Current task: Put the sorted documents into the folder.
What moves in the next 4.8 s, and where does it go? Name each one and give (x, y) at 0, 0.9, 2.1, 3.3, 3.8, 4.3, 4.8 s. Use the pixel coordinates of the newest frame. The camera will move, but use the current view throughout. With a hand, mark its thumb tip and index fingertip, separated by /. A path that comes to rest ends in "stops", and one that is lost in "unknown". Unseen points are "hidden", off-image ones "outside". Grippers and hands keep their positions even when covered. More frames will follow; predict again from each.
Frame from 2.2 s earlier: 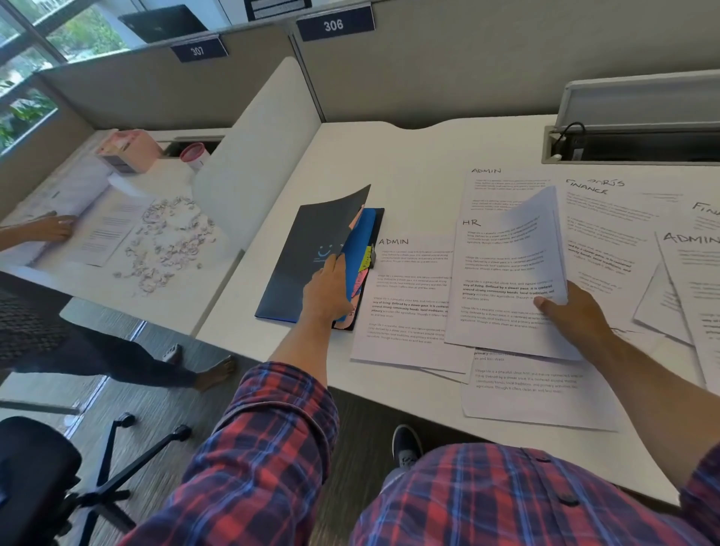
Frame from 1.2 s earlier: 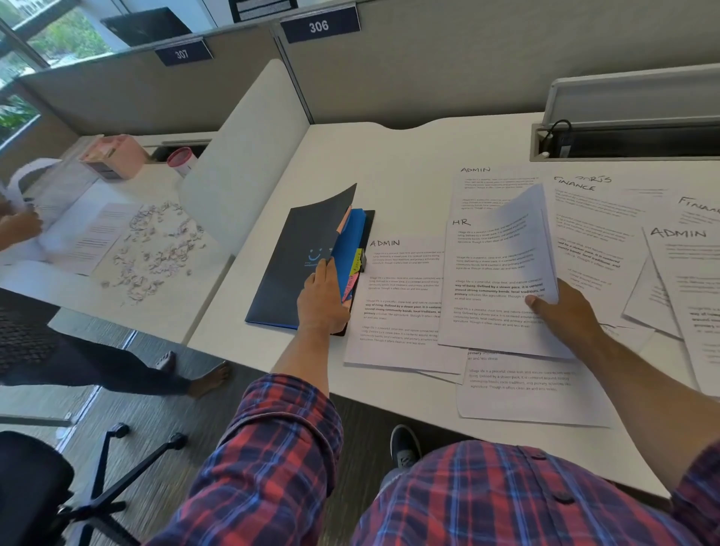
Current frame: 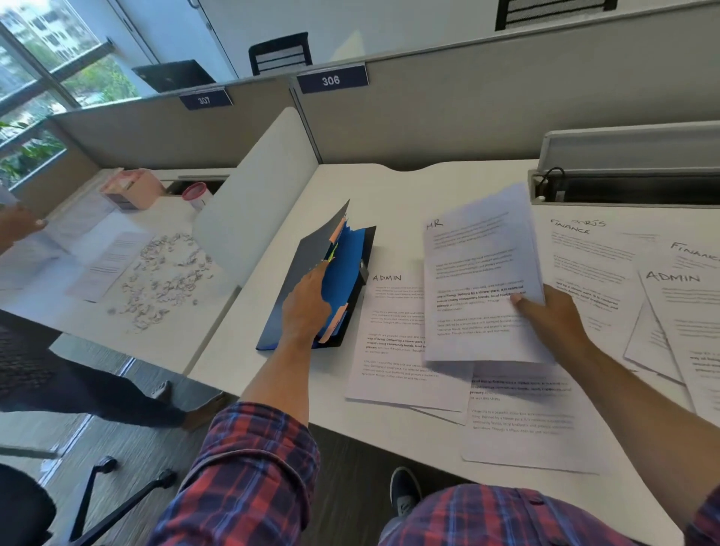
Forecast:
black expanding folder with smiley: (317, 276) (312, 271) (331, 269) (341, 269) (346, 271) (339, 271) (336, 283)
HR document sheets: (484, 281) (378, 254) (353, 252) (374, 265) (375, 261) (377, 267) (377, 267)
ADMIN document sheet: (399, 338) (399, 338) (399, 338) (399, 338) (399, 338) (399, 338) (460, 327)
left hand: (314, 299)/(324, 262) (325, 292)/(335, 249) (343, 287)/(343, 243) (348, 289)/(356, 266) (356, 289)/(358, 262) (348, 285)/(349, 259) (346, 302)/(358, 277)
right hand: (515, 295)/(517, 287) (413, 261)/(403, 260) (360, 275)/(354, 281) (399, 278)/(404, 284) (396, 263)/(394, 259) (427, 328)/(426, 294) (471, 331)/(467, 303)

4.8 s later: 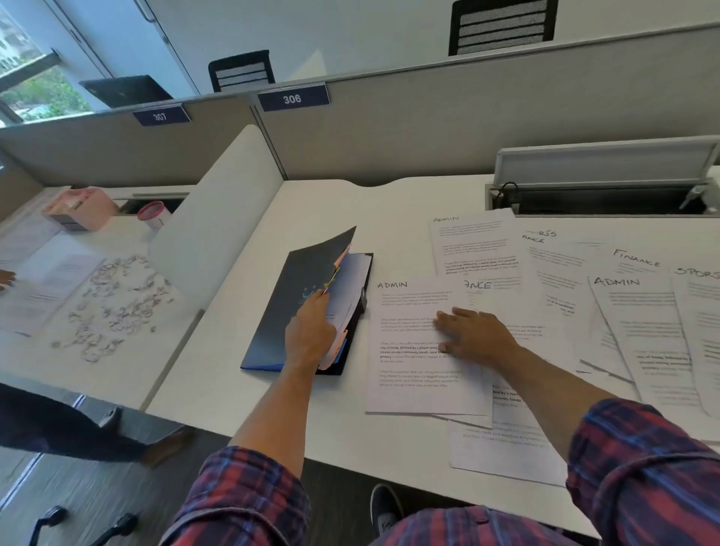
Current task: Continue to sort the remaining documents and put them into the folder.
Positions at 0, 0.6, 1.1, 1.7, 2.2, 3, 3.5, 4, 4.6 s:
black expanding folder with smiley: (304, 302) (304, 317) stops
ADMIN document sheet: (425, 346) (438, 348) (449, 345) (455, 316) (466, 312) (469, 315) (462, 342) (471, 327) (475, 331)
ADMIN document sheet: (481, 254) (481, 254) (481, 254) (481, 254) (481, 254) (528, 200) (463, 312) (483, 306) (506, 347)
ADMIN document sheet: (645, 338) (645, 338) (645, 338) (645, 338) (645, 338) (645, 338) (645, 338) (707, 312) (716, 291)
left hand: (314, 321)/(326, 295) (350, 336)/(357, 325) (415, 351)/(390, 324) (395, 318)/(395, 319) (405, 318)/(398, 319) (404, 322)/(390, 303) (420, 313)/(408, 309) (428, 318)/(423, 295) (450, 340)/(439, 319)
right hand: (439, 343)/(435, 315) (462, 338)/(492, 317) (469, 342)/(490, 328) (528, 296)/(544, 293) (527, 296)/(550, 288) (591, 252)/(579, 263) (527, 331)/(540, 351) (611, 340)/(650, 335) (640, 327)/(643, 334)

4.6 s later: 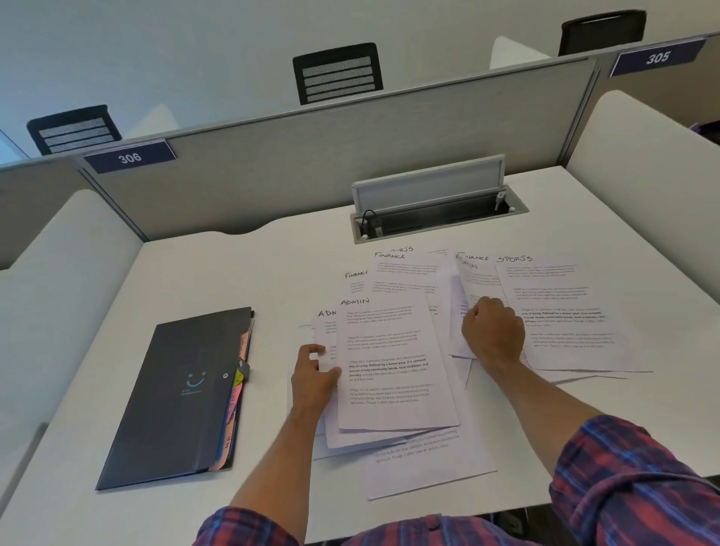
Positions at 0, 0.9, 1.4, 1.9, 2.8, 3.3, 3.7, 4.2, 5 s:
ADMIN document sheet: (332, 366) (337, 352) (325, 342) (348, 362) (405, 324) (407, 320) (390, 298) (316, 315) (288, 347)
ADMIN document sheet: (391, 361) (353, 333) (340, 324) hidden hidden hidden hidden hidden hidden
ADMIN document sheet: (481, 287) (404, 350) (397, 333) (407, 326) (453, 324) (461, 317) (453, 298) (380, 324) (354, 362)
FINANCE sheet with pictures: (345, 397) (345, 397) (345, 397) (345, 397) (307, 339) (304, 346) (305, 335) (324, 312) (347, 284)
left hand: (338, 371)/(324, 353) (354, 375)/(348, 358) (344, 370)/(340, 353) (335, 355)/(333, 361) (278, 351)/(282, 351) (270, 361)/(266, 345) (283, 349)/(260, 324) (331, 322)/(335, 330) (313, 374)/(302, 362)
right hand: (479, 315)/(484, 320) (396, 344)/(398, 326) (419, 322)/(424, 317) (434, 337)/(437, 323) (477, 321)/(480, 312) (485, 329)/(482, 320) (470, 320)/(472, 305) (408, 327)/(405, 314) (427, 354)/(452, 352)

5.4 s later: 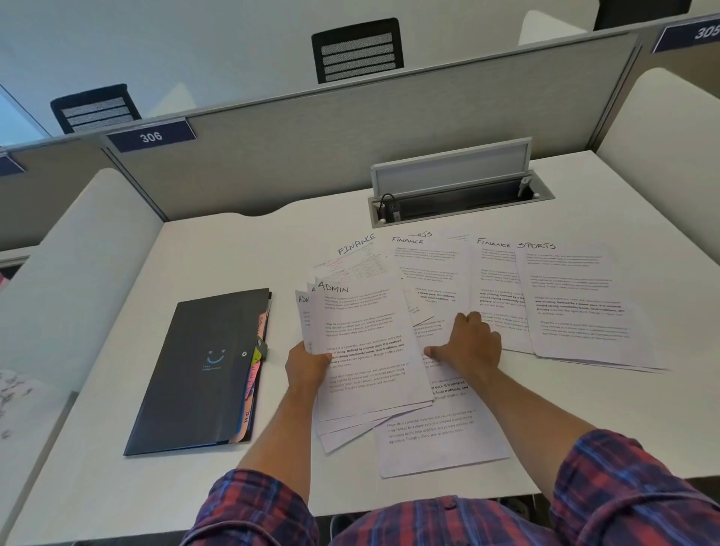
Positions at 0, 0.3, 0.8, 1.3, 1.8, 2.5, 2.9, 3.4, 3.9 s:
ADMIN document sheet: (369, 346) (372, 348) (370, 350) (372, 347) (371, 347) (371, 346) (376, 350) (338, 367) (338, 333)
ADMIN document sheet: (446, 403) (450, 403) (455, 407) (441, 397) (436, 380) (450, 324) (440, 234) (375, 331) (386, 356)
left hand: (329, 357)/(321, 344) (328, 360)/(324, 346) (328, 361)/(329, 347) (328, 363)/(326, 348) (328, 362)/(324, 350) (332, 360)/(325, 349) (336, 361)/(327, 350) (330, 358)/(326, 350) (341, 347)/(333, 340)
right hand: (423, 349)/(461, 327) (428, 353)/(464, 301) (444, 352)/(454, 298) (426, 353)/(447, 292) (435, 323)/(458, 317) (487, 263)/(488, 276) (458, 220)/(447, 224) (422, 263)/(418, 276) (434, 321)/(435, 309)

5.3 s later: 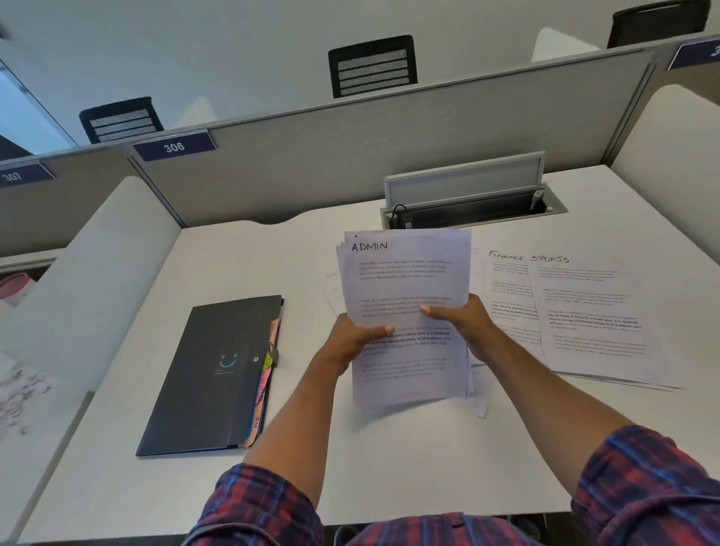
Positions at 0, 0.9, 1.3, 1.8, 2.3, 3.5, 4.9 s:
black expanding folder with smiley: (214, 374) (214, 374) (214, 374) (213, 373) (220, 370) (305, 370) (292, 363)
ADMIN document sheet: (407, 316) (409, 301) (420, 325) (421, 334) (420, 331) (424, 336) (424, 337)
left hand: (395, 332)/(387, 312) (380, 337)/(379, 330) (331, 313)/(326, 322) (275, 351)/(268, 356) (268, 342)/(274, 350) (354, 375)/(327, 364) (353, 390)/(327, 345)
right hand: (422, 310)/(426, 293) (435, 321)/(437, 312) (435, 341)/(439, 331) (438, 347)/(444, 340) (439, 348)/(443, 342) (441, 349)/(447, 340) (443, 350)/(450, 341)

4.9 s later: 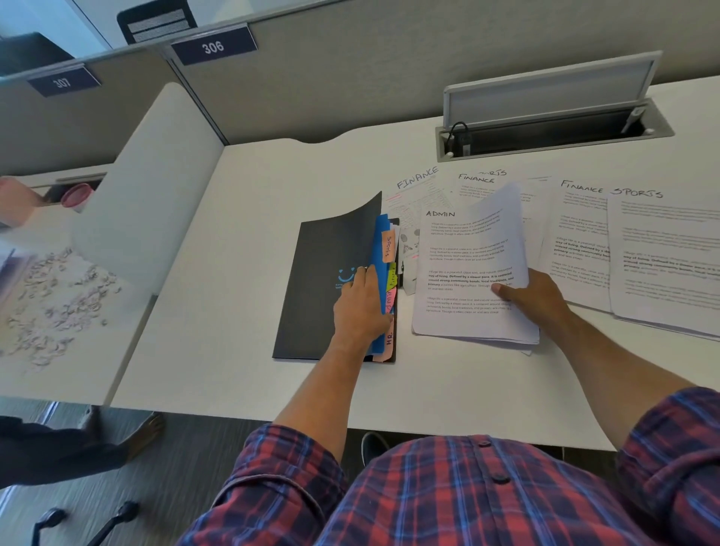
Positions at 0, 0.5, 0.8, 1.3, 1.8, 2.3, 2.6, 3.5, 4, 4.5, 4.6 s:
black expanding folder with smiley: (335, 285) (337, 285) (337, 285) (338, 283) (337, 283) (336, 279) (335, 278) (328, 272) stops
ADMIN document sheet: (474, 270) (474, 270) (474, 270) (474, 270) (474, 271) (475, 271) (475, 270) (414, 234) (393, 244) (381, 258) (378, 261)
left hand: (394, 316)/(370, 270) (390, 324)/(371, 270) (387, 318)/(371, 269) (384, 303)/(382, 280) (389, 309)/(376, 281) (377, 288)/(369, 273) (370, 279)/(368, 257) (359, 270)/(360, 242) (356, 265)/(355, 235) stops
right hand: (493, 285)/(502, 277) (493, 285)/(502, 277) (493, 285)/(502, 278) (494, 286)/(502, 278) (494, 284)/(503, 278) (494, 285)/(502, 278) (495, 282)/(504, 277) (440, 236)/(439, 231) (427, 260)/(424, 257) (395, 254)/(391, 250) (391, 259)/(388, 260)

